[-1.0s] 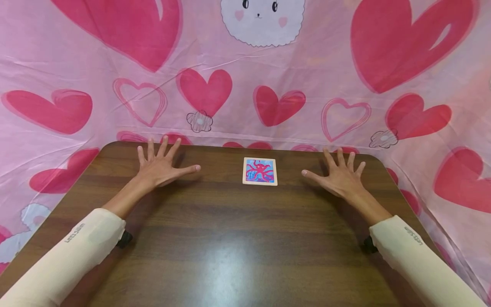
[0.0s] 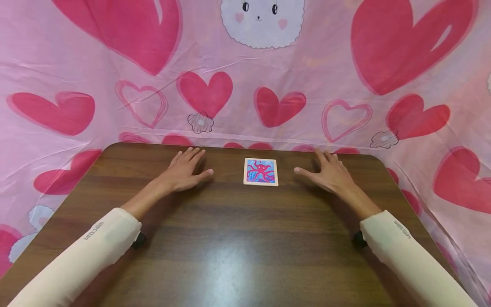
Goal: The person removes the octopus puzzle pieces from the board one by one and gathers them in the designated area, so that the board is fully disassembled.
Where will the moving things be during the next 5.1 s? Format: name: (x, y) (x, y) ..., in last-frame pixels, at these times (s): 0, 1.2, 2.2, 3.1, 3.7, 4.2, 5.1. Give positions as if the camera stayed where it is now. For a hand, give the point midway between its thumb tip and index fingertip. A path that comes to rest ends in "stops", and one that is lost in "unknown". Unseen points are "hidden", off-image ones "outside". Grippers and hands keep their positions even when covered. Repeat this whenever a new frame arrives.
left hand: (206, 161) (236, 163) (244, 167) unknown
right hand: (307, 157) (288, 161) (277, 162) (266, 165) (258, 164) (255, 165) (253, 166)

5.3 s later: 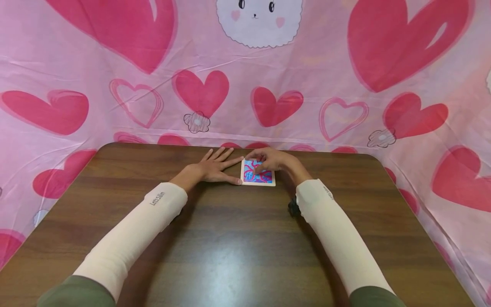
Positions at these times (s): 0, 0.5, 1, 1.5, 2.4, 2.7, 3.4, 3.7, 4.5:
blue corner jigsaw piece: (249, 162) (249, 162) (249, 162) (250, 161) (250, 161) (253, 160) (276, 161) (284, 162) (291, 162)
right hand: (250, 166) (250, 166) (250, 166) (251, 165) (251, 160) (254, 158) (275, 158) (284, 159) (292, 159)

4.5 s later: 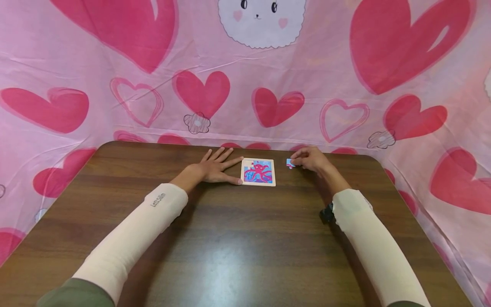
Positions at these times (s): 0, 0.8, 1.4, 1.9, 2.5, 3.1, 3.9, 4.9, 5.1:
right hand: (292, 160) (288, 155) (267, 160) (257, 164) (254, 167) (254, 167) (256, 162) (258, 165) (258, 166)

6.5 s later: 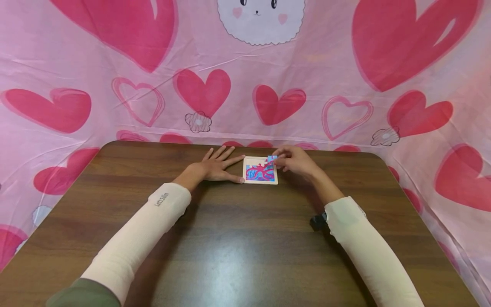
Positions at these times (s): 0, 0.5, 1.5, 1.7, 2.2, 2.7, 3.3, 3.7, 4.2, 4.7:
blue and red edge jigsaw piece: (271, 159) (287, 160) (308, 162) stops
right hand: (274, 159) (291, 159) (314, 161) (313, 161) (312, 161) (310, 158) (291, 159) (279, 163) (269, 167) (267, 168)

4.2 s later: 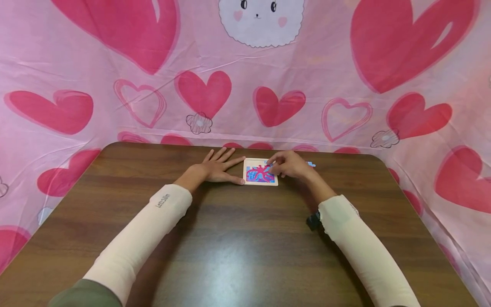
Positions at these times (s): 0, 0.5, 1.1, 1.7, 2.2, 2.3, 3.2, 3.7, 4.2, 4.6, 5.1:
blue corner jigsaw piece: (269, 164) (269, 164) (271, 164) (269, 164) (264, 165) (264, 165) (266, 163) (279, 164) (295, 167) (309, 165) (323, 165)
right hand: (269, 168) (267, 169) (266, 169) (267, 169) (267, 170) (266, 167) (268, 164) (281, 164) (298, 164) (314, 161) (328, 161)

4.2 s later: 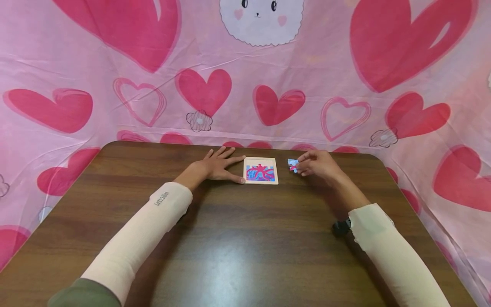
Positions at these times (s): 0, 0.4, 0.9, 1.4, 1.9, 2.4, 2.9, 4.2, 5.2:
blue corner jigsaw piece: (295, 166) (308, 164) (322, 164) stops
right hand: (298, 163) (313, 160) (327, 160) (327, 163) (326, 163) (315, 159) (290, 163) (258, 170) (256, 171)

